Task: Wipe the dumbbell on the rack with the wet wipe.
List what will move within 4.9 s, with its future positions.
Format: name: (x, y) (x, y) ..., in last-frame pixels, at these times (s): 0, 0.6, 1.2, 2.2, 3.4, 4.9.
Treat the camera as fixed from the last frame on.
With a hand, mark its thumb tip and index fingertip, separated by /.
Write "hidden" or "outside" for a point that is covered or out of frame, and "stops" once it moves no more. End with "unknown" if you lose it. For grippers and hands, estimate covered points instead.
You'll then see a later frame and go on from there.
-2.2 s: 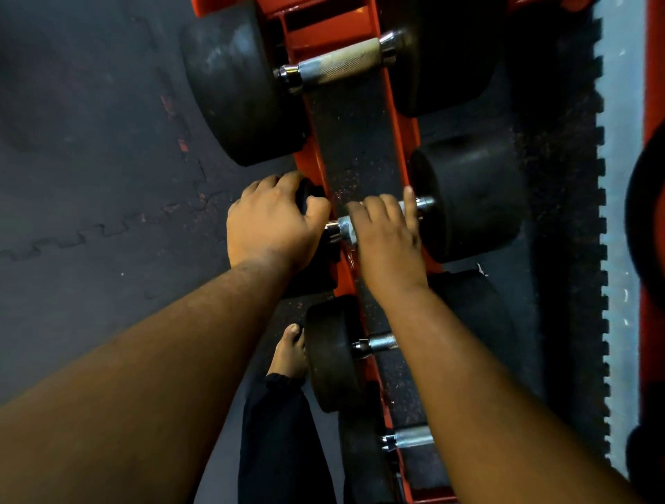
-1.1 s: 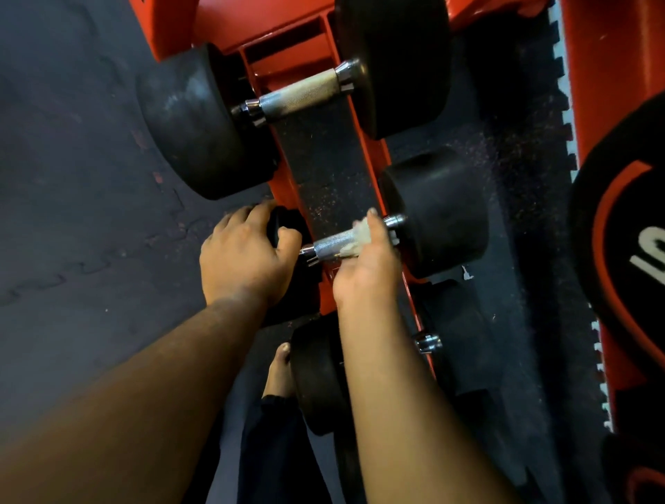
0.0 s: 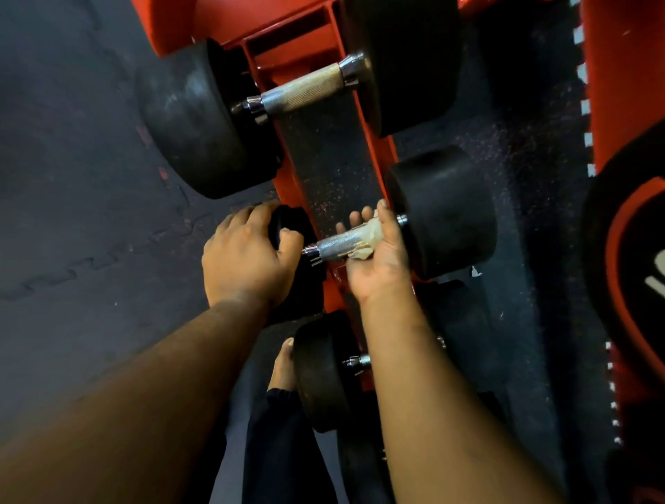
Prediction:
white wet wipe: (367, 238) (357, 239) (326, 251) (330, 230) hidden hidden
left hand: (284, 226)/(276, 203) (285, 228)/(279, 206) (284, 225)/(277, 204) (284, 223)/(279, 203) (343, 367)/(324, 325) (341, 362)/(321, 323)
right hand: (375, 203)/(367, 207) (362, 206)/(356, 215) (323, 220)/(316, 233) (329, 240)/(327, 205) (346, 366)/(342, 341) (347, 362)/(348, 347)

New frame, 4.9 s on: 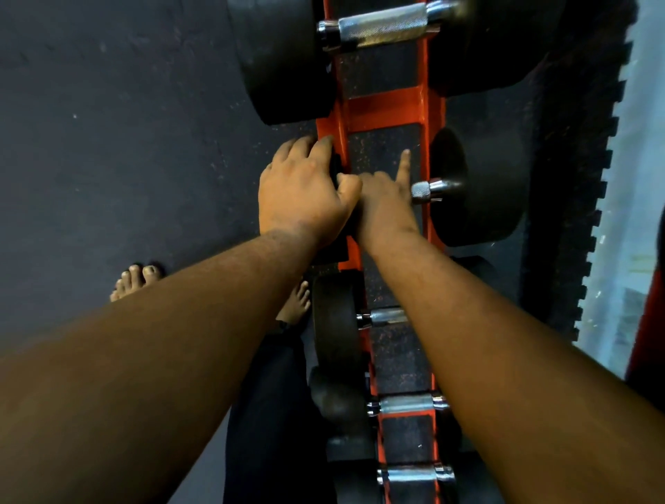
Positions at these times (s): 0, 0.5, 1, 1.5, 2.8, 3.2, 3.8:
white wet wipe: hidden hidden hidden (368, 201) (405, 190) (398, 190) (386, 190)
left hand: (343, 171)/(324, 138) (345, 171)/(326, 139) (342, 173)/(326, 139) (341, 170)/(325, 140) (341, 140)/(330, 145) (338, 141)/(328, 145) (336, 142)/(327, 146)
right hand: (342, 204)/(345, 193) (361, 204)/(363, 179) (350, 197)/(355, 192) (381, 204)/(380, 190) (418, 158)/(410, 167) unknown

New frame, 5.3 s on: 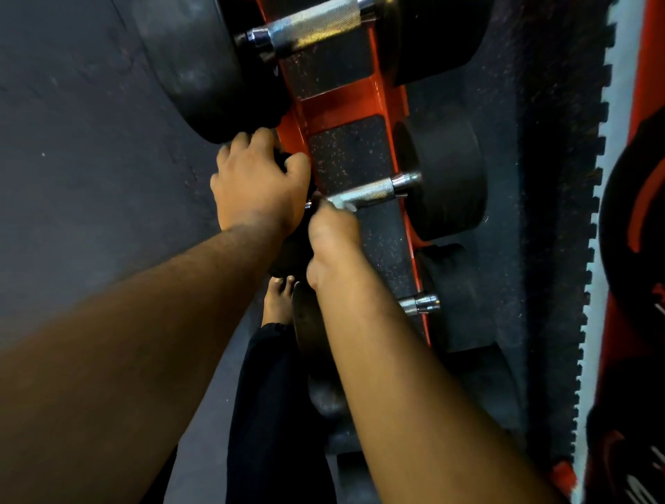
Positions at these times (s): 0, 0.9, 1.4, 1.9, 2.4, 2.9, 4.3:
white wet wipe: (344, 206) (382, 308) (391, 306) (391, 305) (393, 305) (389, 305) hidden
left hand: (291, 152)/(281, 155) (340, 330)/(323, 288) (344, 319)/(322, 279) stops
right hand: (307, 193)/(307, 199) (363, 336)/(351, 296) (361, 337)/(355, 301) (362, 337)/(357, 299) (367, 338)/(360, 300) (363, 332)/(355, 296) (364, 319)/(360, 300)

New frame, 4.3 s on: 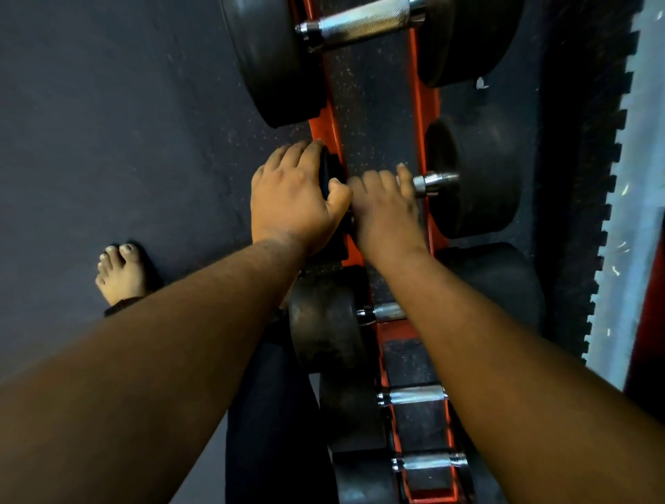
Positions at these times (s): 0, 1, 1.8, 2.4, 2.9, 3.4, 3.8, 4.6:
white wet wipe: hidden (371, 207) (401, 233) (399, 198) (398, 167) (392, 175) (384, 180) (363, 226)
left hand: (333, 175)/(313, 141) (335, 175)/(314, 141) (339, 172)/(318, 157) stops
right hand: (358, 210)/(354, 189) (382, 208)/(380, 187) (408, 230)/(419, 213) unknown

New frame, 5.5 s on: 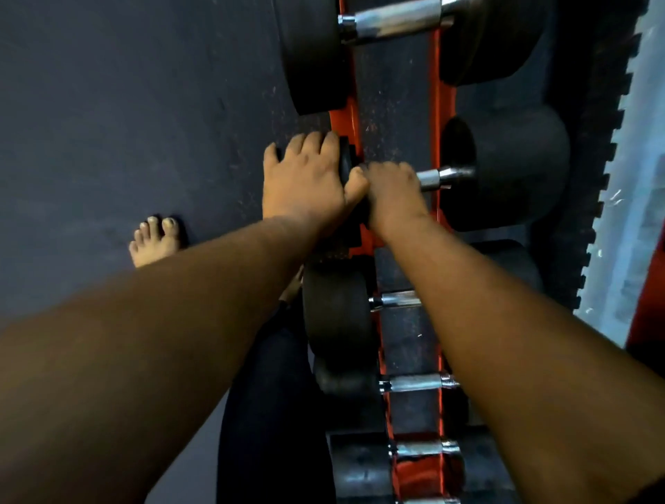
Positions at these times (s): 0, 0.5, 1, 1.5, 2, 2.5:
right hand: (365, 187)/(360, 179) (360, 183)/(359, 177) (360, 188)/(363, 192) (367, 182)/(366, 183) (381, 186)/(378, 179) (392, 179)/(392, 176)

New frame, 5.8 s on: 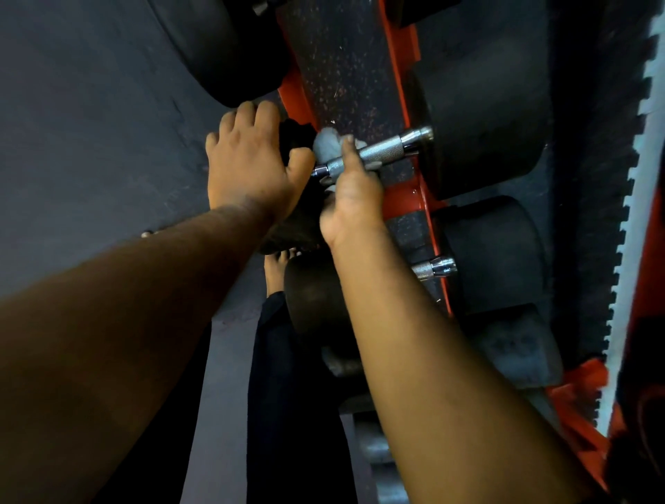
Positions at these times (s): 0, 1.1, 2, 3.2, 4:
white wet wipe: (334, 152) (351, 233) (370, 300) hidden (401, 271)
left hand: (294, 145)/(275, 130) (301, 259)/(268, 197) (340, 294)/(322, 256) (341, 295)/(321, 258) (339, 283)/(321, 265)
right hand: (334, 136)/(333, 145) (373, 273)/(347, 227) (390, 303)/(369, 270) (367, 275)/(365, 257) (376, 299)/(370, 266)

